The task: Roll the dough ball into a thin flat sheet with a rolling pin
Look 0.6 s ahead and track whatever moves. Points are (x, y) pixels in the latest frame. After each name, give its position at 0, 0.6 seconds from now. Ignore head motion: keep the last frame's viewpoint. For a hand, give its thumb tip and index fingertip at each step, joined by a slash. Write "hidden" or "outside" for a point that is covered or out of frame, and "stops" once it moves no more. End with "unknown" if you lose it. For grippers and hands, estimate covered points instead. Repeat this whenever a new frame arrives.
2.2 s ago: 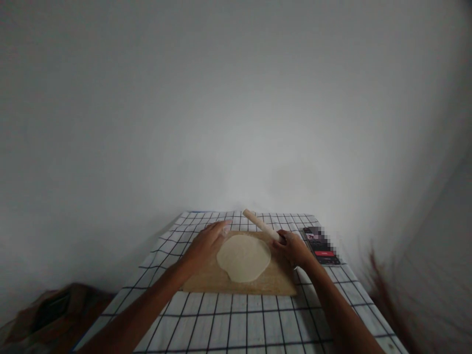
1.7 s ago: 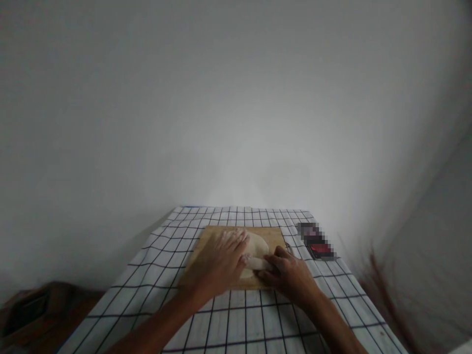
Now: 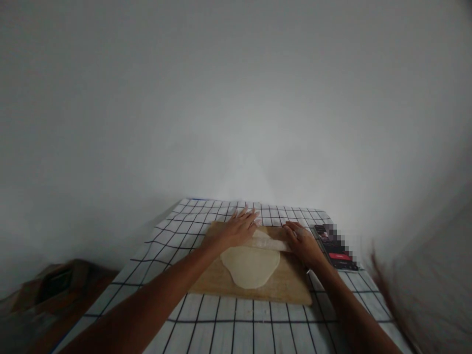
wooden rolling pin: (267, 243) (273, 261)
left hand: (255, 225)/(259, 215) (270, 282)/(270, 254)
right hand: (287, 227)/(282, 227) (285, 235)/(284, 239)

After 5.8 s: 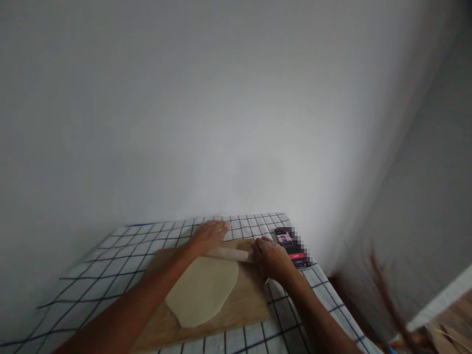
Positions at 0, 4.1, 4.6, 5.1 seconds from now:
wooden rolling pin: (231, 254) (235, 323) (239, 327) (245, 316)
left hand: (224, 229)/(226, 229) (208, 348)/(220, 307) (220, 336)/(229, 295) (233, 280)/(242, 263)
right hand: (254, 248)/(253, 253) (266, 353)/(275, 344) (264, 342)/(277, 352) (266, 338)/(278, 344)

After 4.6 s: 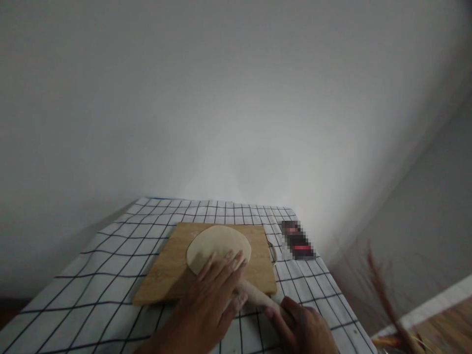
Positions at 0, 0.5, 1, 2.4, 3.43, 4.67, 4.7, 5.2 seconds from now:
wooden rolling pin: (253, 293) (257, 286) (242, 308) (258, 252) (265, 276) (234, 238) (235, 238) (243, 249)
left hand: (240, 295)/(250, 265) (250, 255)/(258, 243) (216, 305)/(234, 274) (251, 232)/(251, 223) (257, 285)/(263, 259) (220, 241)/(225, 232) (221, 242)/(226, 232) (237, 272)/(240, 246)
right hand: (272, 309)/(281, 319) (274, 307)/(282, 314) (264, 340)/(271, 338) (282, 259)/(280, 258) (288, 283)/(286, 279) (256, 226)/(252, 223) (256, 226)/(252, 223) (263, 243)/(259, 231)

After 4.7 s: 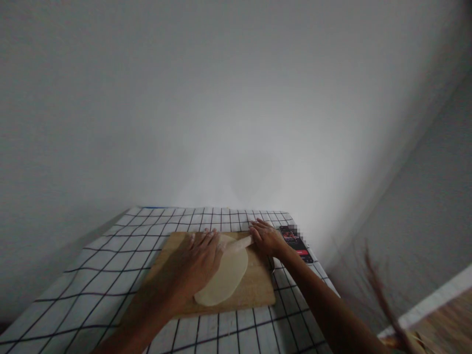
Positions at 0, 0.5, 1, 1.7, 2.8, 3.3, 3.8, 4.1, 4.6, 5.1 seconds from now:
wooden rolling pin: (232, 247) (240, 258) (226, 237) (234, 254) (232, 242) (231, 239) (235, 233) (233, 232) (230, 237) (229, 246)
left hand: (218, 252)/(222, 241) (234, 283)/(236, 256) (213, 232)/(215, 227) (223, 262)/(230, 247) (216, 244)/(222, 229) (218, 233)/(222, 227) (231, 213)/(228, 216) (227, 210)/(230, 211) (227, 217)/(229, 215) (213, 246)/(214, 227)
right hand: (253, 232)/(249, 230) (261, 251)/(256, 238) (241, 216)/(241, 217) (247, 257)/(255, 252) (252, 235)/(251, 240) (250, 237)/(250, 239) (246, 240)/(254, 237) (249, 238)/(256, 244) (252, 234)/(252, 239) (246, 240)/(246, 244)

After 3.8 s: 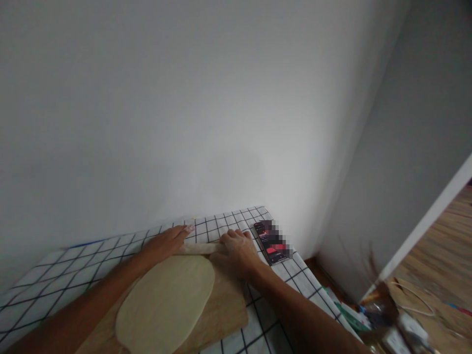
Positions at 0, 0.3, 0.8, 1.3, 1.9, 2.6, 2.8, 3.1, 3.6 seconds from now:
wooden rolling pin: (201, 249) (192, 252) (194, 256) (188, 270) (196, 253) (181, 288) (181, 288) (188, 267) (193, 265)
left hand: (192, 226)/(194, 230) (180, 226)/(189, 225) (189, 233)/(194, 229) (168, 277)/(168, 251) (177, 245)/(186, 236) (159, 344)/(154, 298) (152, 349)/(153, 302) (165, 275)/(171, 257) (169, 271)/(177, 252)
right hand: (211, 256)/(223, 247) (210, 255)/(225, 256) (217, 246)/(220, 251) (208, 258)/(212, 260) (218, 247)/(218, 250) (212, 256)/(210, 262) (212, 256)/(212, 265) (215, 253)/(213, 259) (218, 250)/(215, 254)

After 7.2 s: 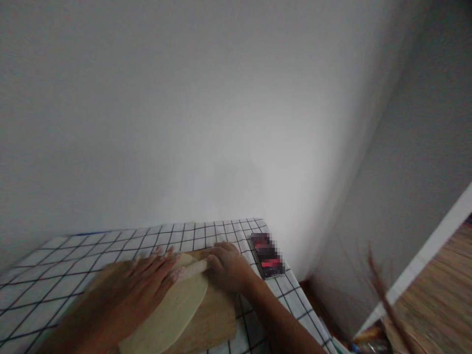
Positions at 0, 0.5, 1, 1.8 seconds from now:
wooden rolling pin: (188, 270) (191, 266) (189, 284) (198, 286)
right hand: (210, 260)/(208, 259) (216, 254)/(212, 254) (214, 255)/(211, 258) (220, 248)/(218, 243)

